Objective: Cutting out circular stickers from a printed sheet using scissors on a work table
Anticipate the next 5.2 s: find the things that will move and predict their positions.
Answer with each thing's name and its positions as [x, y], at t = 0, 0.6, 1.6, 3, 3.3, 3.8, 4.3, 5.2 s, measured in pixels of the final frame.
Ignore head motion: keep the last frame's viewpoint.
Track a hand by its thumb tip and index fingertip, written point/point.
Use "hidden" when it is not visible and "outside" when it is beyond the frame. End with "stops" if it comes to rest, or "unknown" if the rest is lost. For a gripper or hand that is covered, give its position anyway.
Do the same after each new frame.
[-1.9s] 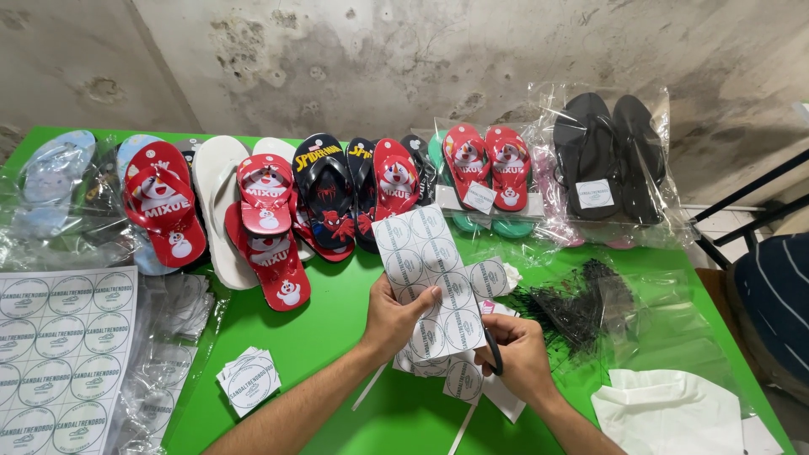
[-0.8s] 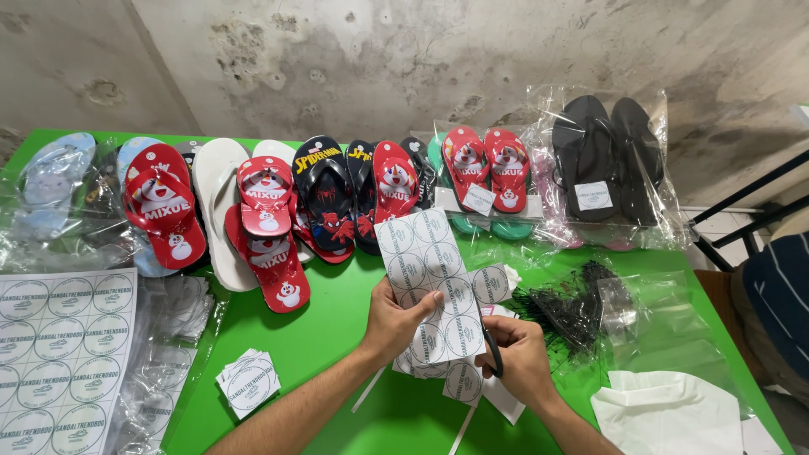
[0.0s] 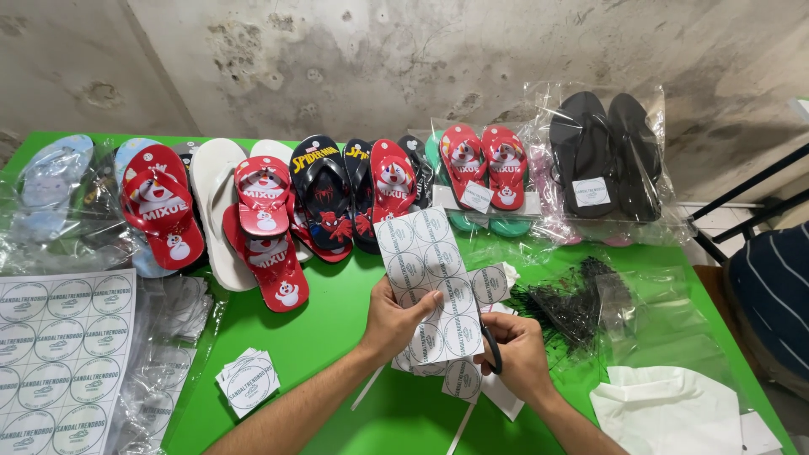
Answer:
printed sheet of circular stickers: [431, 286] [431, 286] [434, 288] [432, 284] [451, 279] [458, 280] [447, 279] [427, 266]
black-handled scissors: [488, 337] [488, 338] [488, 337] [492, 320] [508, 312] [501, 312] [496, 314] [463, 342]
left hand: [442, 293]/[436, 278] [442, 294]/[435, 277] [444, 298]/[437, 279] [442, 295]/[428, 269] [457, 315]/[459, 300] [449, 305]/[421, 253] [442, 305]/[436, 256] [434, 296]/[400, 244]
right hand: [465, 337]/[463, 323] [467, 337]/[462, 323] [466, 334]/[462, 324] [466, 324]/[475, 308] [481, 315]/[492, 298] [477, 315]/[484, 305] [471, 318]/[483, 301] [444, 353]/[445, 351]

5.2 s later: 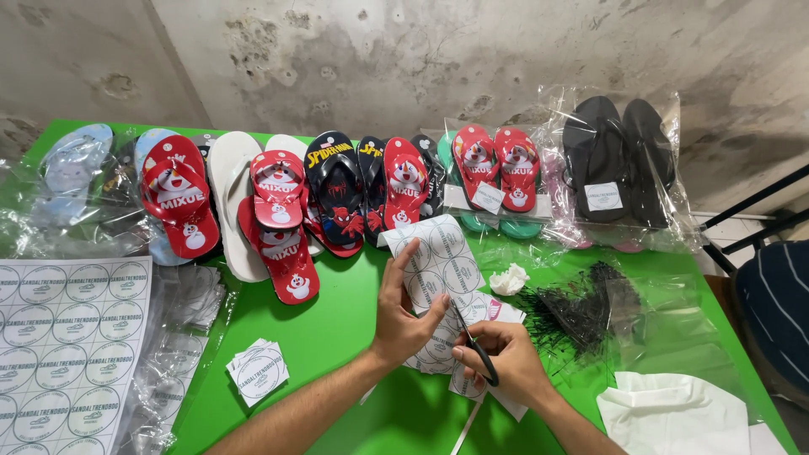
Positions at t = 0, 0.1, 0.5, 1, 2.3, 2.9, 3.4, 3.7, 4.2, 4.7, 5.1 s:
left hand: [445, 294]/[413, 241] [444, 295]/[414, 242] [446, 296]/[418, 243] [448, 298]/[420, 243] [451, 299]/[419, 243] [451, 299]/[419, 244] [437, 284]/[428, 251] stops

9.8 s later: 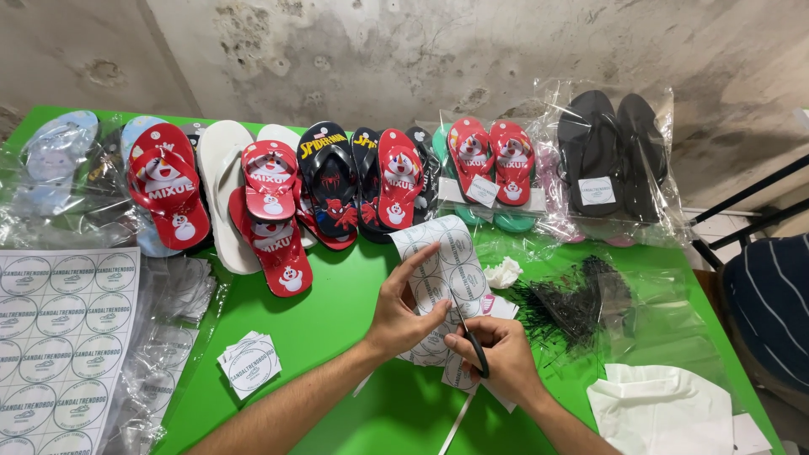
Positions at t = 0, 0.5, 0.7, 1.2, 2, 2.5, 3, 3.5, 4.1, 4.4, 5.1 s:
left hand: [446, 301]/[433, 244] [448, 302]/[436, 245] [448, 303]/[435, 245] [449, 304]/[436, 246] [450, 306]/[439, 247] [451, 308]/[441, 248] [451, 308]/[442, 249] [453, 310]/[445, 251] stops

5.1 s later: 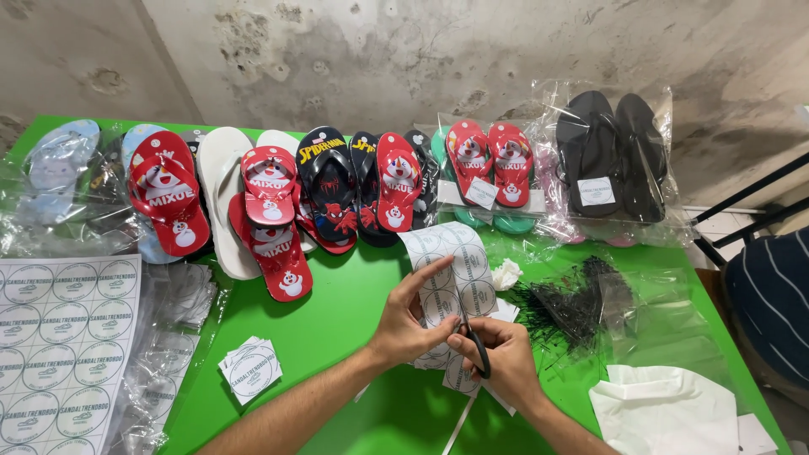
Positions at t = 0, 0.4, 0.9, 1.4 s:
left hand: [454, 317]/[448, 256] [455, 317]/[449, 256] [452, 314]/[443, 255] [428, 280]/[406, 242]

